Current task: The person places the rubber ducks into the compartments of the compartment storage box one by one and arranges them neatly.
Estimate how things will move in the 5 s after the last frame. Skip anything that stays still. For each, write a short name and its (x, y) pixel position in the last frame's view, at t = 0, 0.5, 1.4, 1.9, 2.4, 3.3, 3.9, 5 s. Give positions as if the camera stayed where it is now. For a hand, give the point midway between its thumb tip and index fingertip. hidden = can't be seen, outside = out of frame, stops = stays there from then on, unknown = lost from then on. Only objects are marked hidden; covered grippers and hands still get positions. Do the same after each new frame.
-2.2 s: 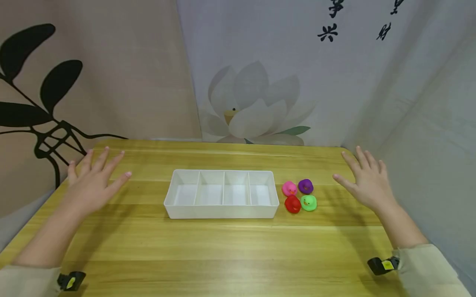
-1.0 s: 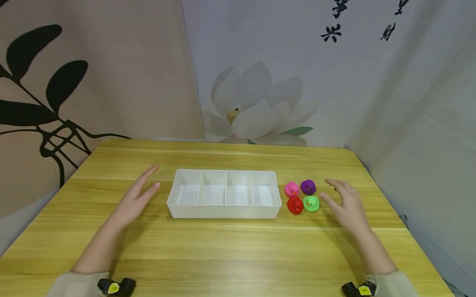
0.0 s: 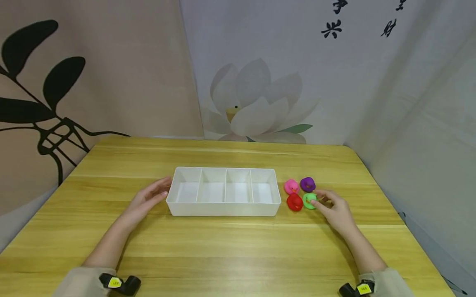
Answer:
green rubber duck: (310, 201) (310, 201) (311, 199) (308, 192) (297, 182) (265, 174) (236, 175) (198, 177)
right hand: (307, 196) (306, 198) (308, 196) (304, 189) (294, 181) (261, 174) (232, 174) (192, 175)

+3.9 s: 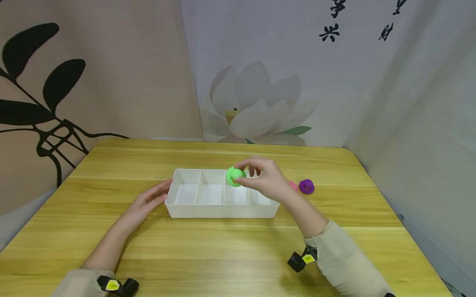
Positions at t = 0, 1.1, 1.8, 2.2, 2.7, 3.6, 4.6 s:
green rubber duck: (235, 177) (197, 179) (186, 182) (186, 184) (185, 190) (186, 194) (187, 195)
right hand: (230, 175) (191, 177) (180, 179) (180, 181) (179, 186) (178, 190) (179, 190)

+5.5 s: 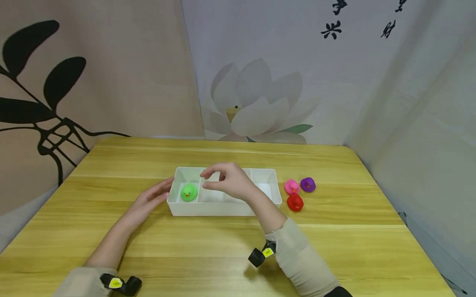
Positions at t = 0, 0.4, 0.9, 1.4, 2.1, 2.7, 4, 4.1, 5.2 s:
red rubber duck: (295, 202) (295, 202) (295, 202) (295, 202) (295, 202) (295, 202) (298, 200) (299, 198) (289, 186)
right hand: (198, 181) (220, 186) (249, 190) (276, 198) (294, 199) (293, 200) (296, 198) (297, 197) (288, 186)

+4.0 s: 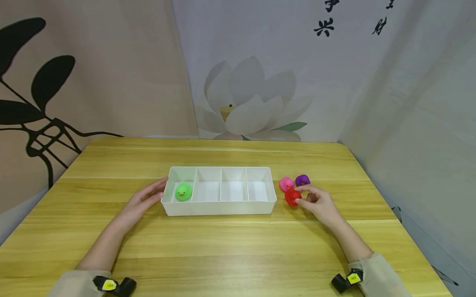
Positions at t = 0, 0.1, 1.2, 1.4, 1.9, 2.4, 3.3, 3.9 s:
red rubber duck: (293, 197) (294, 195) (284, 184) (278, 180) (264, 179) (247, 178) (216, 179) (208, 180)
right hand: (291, 195) (292, 194) (283, 184) (278, 181) (262, 179) (245, 178) (212, 178) (204, 178)

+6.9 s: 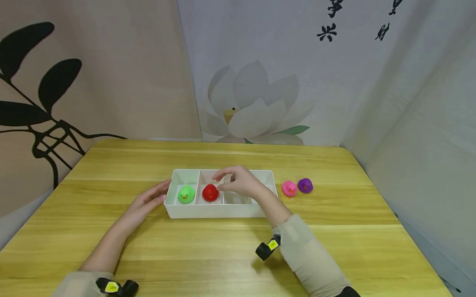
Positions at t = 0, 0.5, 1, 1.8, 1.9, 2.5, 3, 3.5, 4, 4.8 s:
right hand: (211, 184) (227, 181) (252, 180) (292, 180) (295, 178) (304, 179) (304, 180) (303, 181) (303, 182) (305, 177)

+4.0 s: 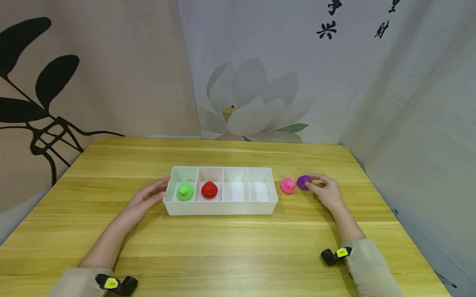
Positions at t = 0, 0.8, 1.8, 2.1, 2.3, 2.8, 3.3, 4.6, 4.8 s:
purple rubber duck: (304, 182) (305, 177) (291, 175) (280, 175) (271, 174) (253, 177) (242, 178) (236, 186) (235, 188)
right hand: (302, 179) (303, 174) (290, 175) (278, 176) (270, 176) (252, 177) (238, 178) (230, 185) (230, 186)

